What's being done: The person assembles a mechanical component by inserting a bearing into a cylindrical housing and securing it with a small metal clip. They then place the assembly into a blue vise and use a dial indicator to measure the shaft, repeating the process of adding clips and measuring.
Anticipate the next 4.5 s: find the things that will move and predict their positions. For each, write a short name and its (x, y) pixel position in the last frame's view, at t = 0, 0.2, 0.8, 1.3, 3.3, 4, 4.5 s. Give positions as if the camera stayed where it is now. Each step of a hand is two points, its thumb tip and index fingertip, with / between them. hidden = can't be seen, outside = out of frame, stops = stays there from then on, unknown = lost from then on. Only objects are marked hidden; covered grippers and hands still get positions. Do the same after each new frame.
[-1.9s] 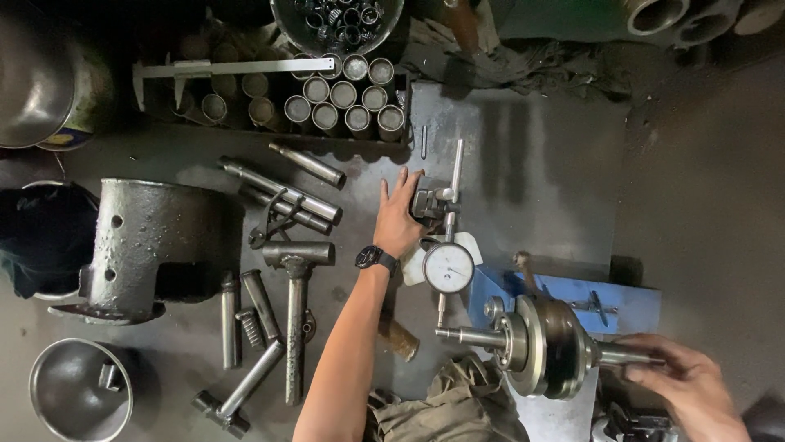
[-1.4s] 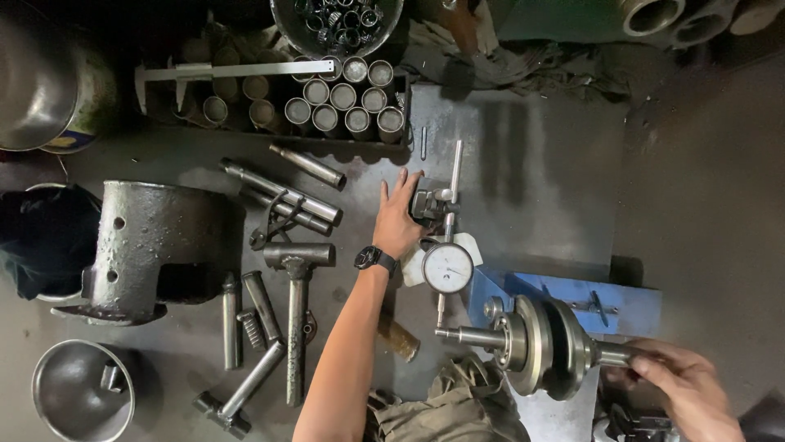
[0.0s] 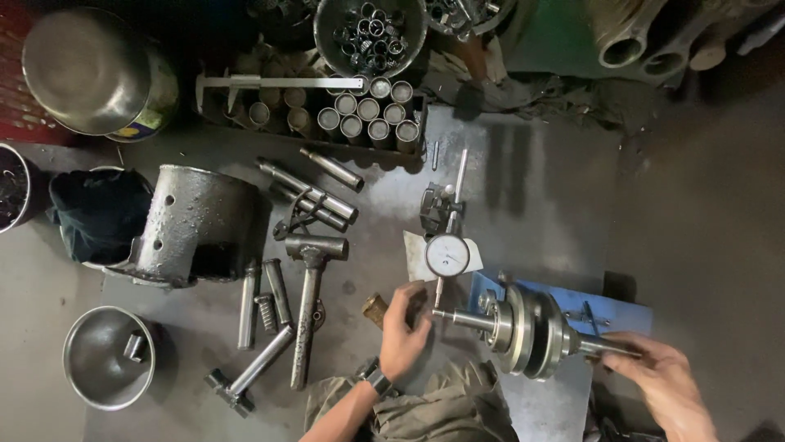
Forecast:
steel crankshaft with bearing and connecting rod: (531, 331) (530, 339) (528, 342) (527, 336) outside (83, 403) (79, 363)
left hand: (429, 315)/(422, 284) (466, 366)/(461, 313) (493, 362)/(481, 306) (490, 356)/(479, 303) outside (86, 428)/(104, 402) (73, 385)/(104, 361)
right hand: (610, 364)/(608, 343) (614, 367)/(606, 338) (617, 361)/(608, 354) (620, 353)/(604, 341) outside (331, 330)/(317, 320) (353, 319)/(341, 309)

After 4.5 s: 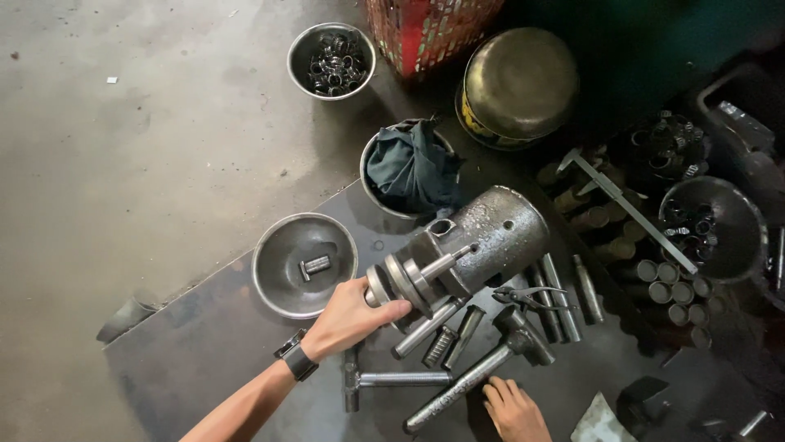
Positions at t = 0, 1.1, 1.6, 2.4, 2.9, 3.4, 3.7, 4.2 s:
small steel hammer with smooth handle: (384, 379) (384, 379) (384, 379) (384, 379) (384, 379) (384, 379) (371, 385) (525, 308)
small metal clip: hidden (495, 242) (474, 238) (468, 244) stops
right hand: (488, 407)/(487, 390) (488, 250)/(489, 234) (483, 246)/(478, 229) (473, 255)/(469, 246) (474, 254)/(469, 244) (481, 319)/(485, 315) (380, 396)/(375, 384) (513, 333)/(519, 309)

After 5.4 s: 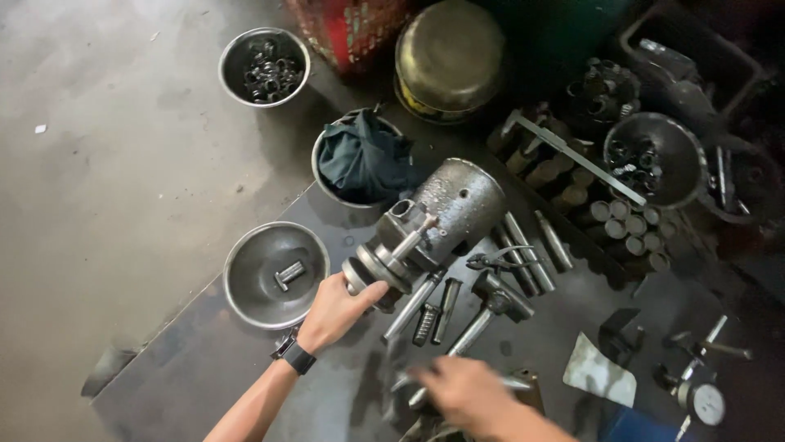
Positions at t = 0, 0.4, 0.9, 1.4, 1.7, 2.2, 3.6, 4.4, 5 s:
steel crankshaft with bearing and connecting rod: (377, 271) (359, 365) outside outside outside outside outside outside outside
small steel hammer with smooth handle: (423, 383) (403, 371) stops
small metal clip: (433, 221) (433, 288) hidden hidden hidden hidden hidden hidden hidden
left hand: (380, 287)/(377, 286) (359, 390)/(360, 356) unknown
right hand: (436, 390)/(412, 362) (438, 319)/(429, 315) (497, 382)/(497, 371) outside unknown

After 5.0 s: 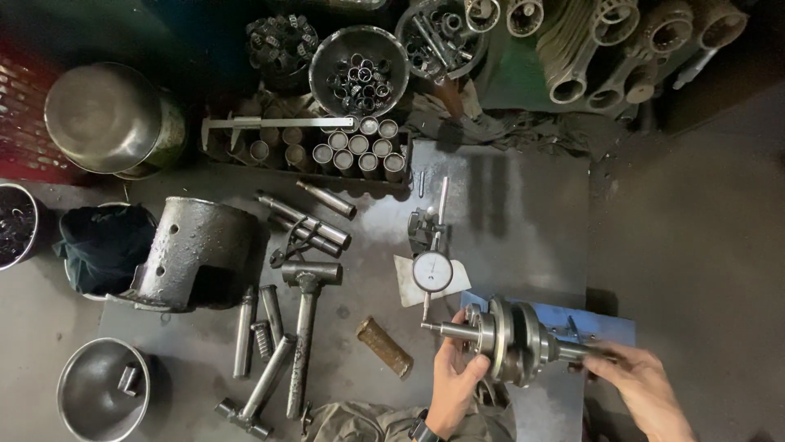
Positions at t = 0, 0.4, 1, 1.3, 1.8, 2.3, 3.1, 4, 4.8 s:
steel crankshaft with bearing and connecting rod: (513, 341) (512, 341) (512, 340) (514, 350) (519, 375) (532, 379) (539, 375) (541, 378) (544, 384)
left hand: (486, 358)/(466, 311) (484, 357)/(466, 312) (420, 326)/(413, 303) (415, 254)/(395, 220) (430, 251)/(420, 201) (427, 248)/(422, 206) stops
right hand: (592, 363)/(587, 356) (597, 349)/(588, 363) (598, 350)/(585, 365) (589, 374)/(586, 357) (608, 388)/(601, 379) (623, 381)/(607, 392) (619, 393)/(613, 379) (628, 386)/(613, 378) (638, 386)/(639, 395)

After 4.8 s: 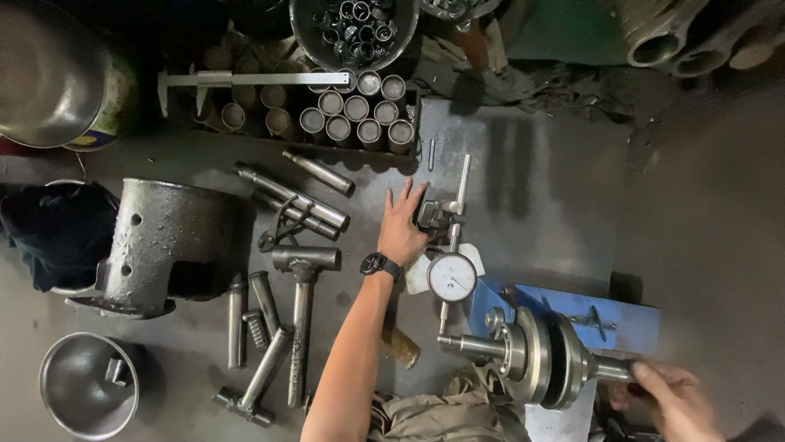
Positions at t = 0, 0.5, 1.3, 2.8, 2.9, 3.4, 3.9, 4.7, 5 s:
steel crankshaft with bearing and connecting rod: (547, 359) (546, 359) (533, 348) (542, 351) (540, 350) outside outside (57, 432) (68, 409)
left hand: (434, 230)/(426, 183) (429, 230)/(426, 183) (388, 428)/(383, 410) (483, 357)/(479, 335) (482, 350)/(482, 342) outside outside outside/(76, 435) (59, 439)/(83, 401)
right hand: (646, 367)/(644, 372) (627, 387)/(624, 357) (633, 363)/(609, 364) (600, 329)/(586, 293) (575, 328)/(563, 293) outside/(544, 410) outside (261, 401)/(257, 398) (328, 397)/(317, 391)

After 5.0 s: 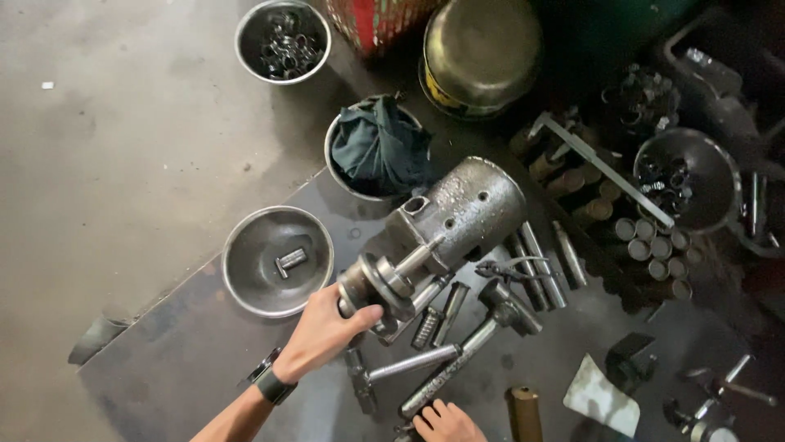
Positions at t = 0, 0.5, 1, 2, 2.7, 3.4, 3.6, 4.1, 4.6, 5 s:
steel crankshaft with bearing and connecting rod: (378, 290) (391, 271) (388, 268) (386, 266) stops
small steel hammer with smooth handle: (392, 370) (392, 370) (392, 370) (392, 370) (392, 370) (395, 371) (393, 368) (504, 240) (574, 237) (510, 268)
small metal clip: hidden hidden (488, 372) (451, 219) (449, 223) (453, 222) (451, 222) (453, 223) (449, 223) (445, 220)
left hand: (375, 311)/(373, 289) (388, 287)/(382, 284) (392, 310)/(393, 264) (391, 300)/(388, 269) (385, 296)/(384, 289) (387, 288)/(385, 293) (385, 285)/(377, 294) stops
right hand: (426, 430)/(420, 417) (421, 420)/(424, 417) (488, 397)/(466, 369) (457, 224)/(446, 212) (455, 228)/(445, 214) (388, 395)/(382, 375) (391, 385)/(387, 377) (496, 261)/(499, 247) (525, 250)/(516, 250) (502, 294)/(502, 273)

